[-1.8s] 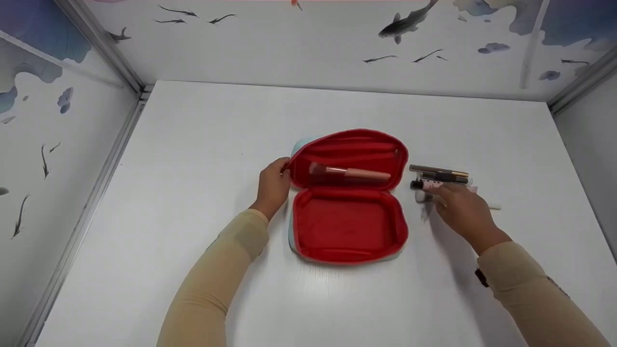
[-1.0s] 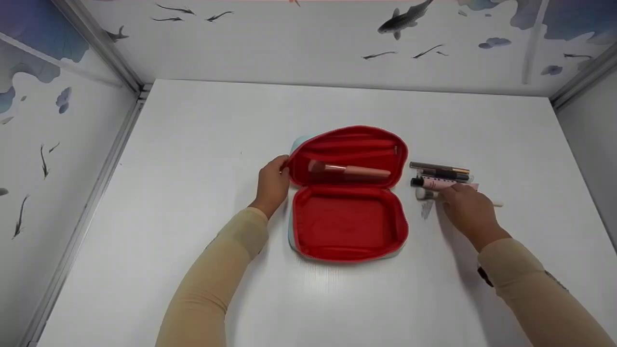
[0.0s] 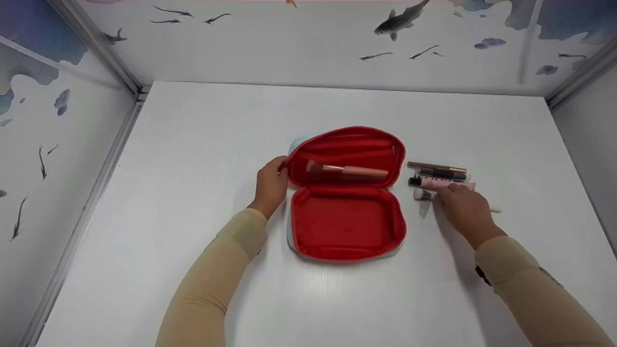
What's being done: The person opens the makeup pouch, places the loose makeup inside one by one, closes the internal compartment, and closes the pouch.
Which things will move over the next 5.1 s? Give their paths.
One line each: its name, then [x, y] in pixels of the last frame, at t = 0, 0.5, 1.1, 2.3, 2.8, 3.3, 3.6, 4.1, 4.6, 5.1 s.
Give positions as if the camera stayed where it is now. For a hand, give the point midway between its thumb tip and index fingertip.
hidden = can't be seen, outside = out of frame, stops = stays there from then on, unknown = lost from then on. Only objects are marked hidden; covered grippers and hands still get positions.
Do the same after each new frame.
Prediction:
white-bristled makeup brush: [455, 201] [454, 201] [445, 191] [403, 159] [383, 154] [363, 147] [351, 145] [347, 146] [348, 149] [351, 153]
right hand: [440, 198] [437, 196] [434, 187] [392, 157] [369, 154] [348, 148] [337, 146] [333, 147] [339, 151] [344, 154]

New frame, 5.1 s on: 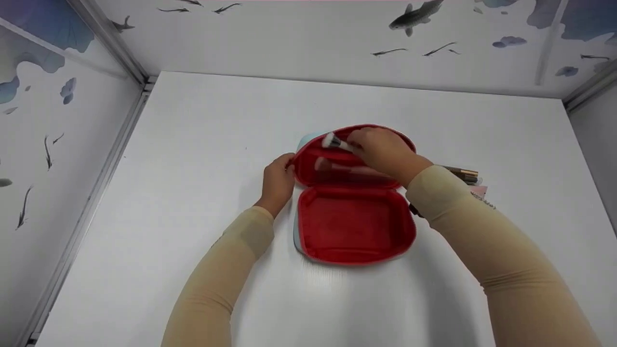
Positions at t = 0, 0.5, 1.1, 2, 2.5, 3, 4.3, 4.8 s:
white-bristled makeup brush: [361, 152] [359, 153] [355, 166] [354, 165] stops
right hand: [353, 153] [353, 158] [348, 166] [345, 159] [364, 146] [410, 138] [407, 168] [407, 169]

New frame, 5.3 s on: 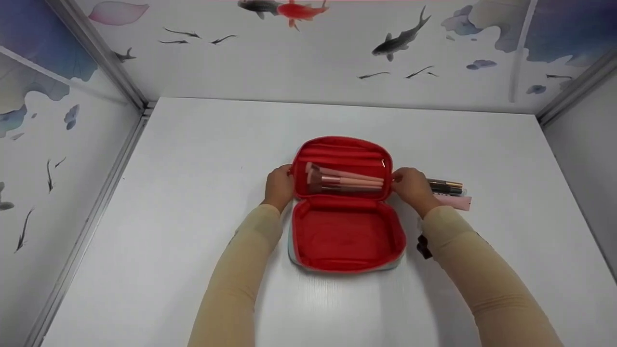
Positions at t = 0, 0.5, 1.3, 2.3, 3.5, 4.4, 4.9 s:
left hand: [298, 171] [300, 173] [300, 185] [296, 219] [301, 239] stops
right hand: [394, 183] [394, 183] [393, 185] [421, 196] [443, 202] [434, 200] [433, 201]

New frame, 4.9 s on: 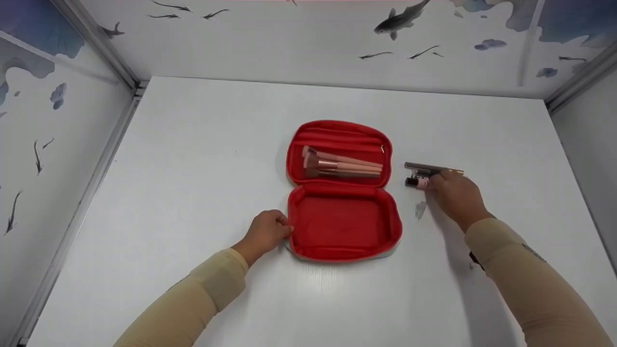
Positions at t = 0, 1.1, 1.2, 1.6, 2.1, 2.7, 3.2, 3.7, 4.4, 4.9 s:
pink tube with black cap: [437, 185] [435, 183] [434, 183] [425, 183] [408, 186] [377, 194] [359, 214] [350, 231] [346, 244] [346, 244]
right hand: [432, 188] [434, 184] [432, 185] [424, 183] [406, 188] [377, 196] [357, 217] [348, 233] [346, 249] [346, 250]

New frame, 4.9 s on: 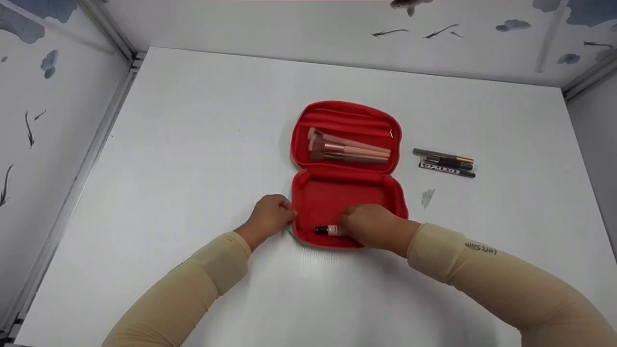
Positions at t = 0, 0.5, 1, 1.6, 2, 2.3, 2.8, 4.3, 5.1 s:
right hand: [349, 236] [350, 238] [351, 237] [366, 218] [393, 200] [419, 189] [435, 185] [440, 173] [440, 173]

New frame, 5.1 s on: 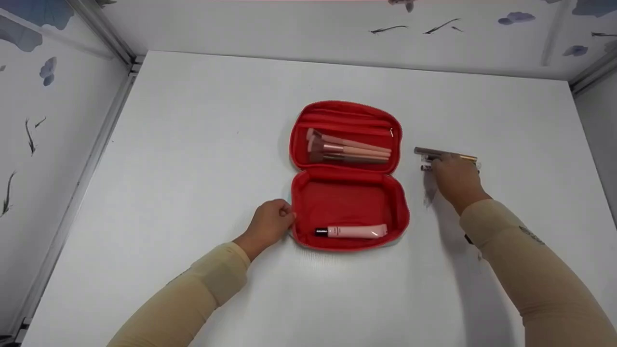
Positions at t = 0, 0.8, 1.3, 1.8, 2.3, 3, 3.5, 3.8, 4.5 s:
black makeup pencil with patterned label: [449, 171] [450, 172] [444, 173] [438, 172] [430, 175] [418, 183] [405, 194] [393, 202] [368, 215]
right hand: [443, 172] [441, 176] [432, 174] [427, 172] [419, 177] [406, 183] [392, 191] [381, 203] [362, 223]

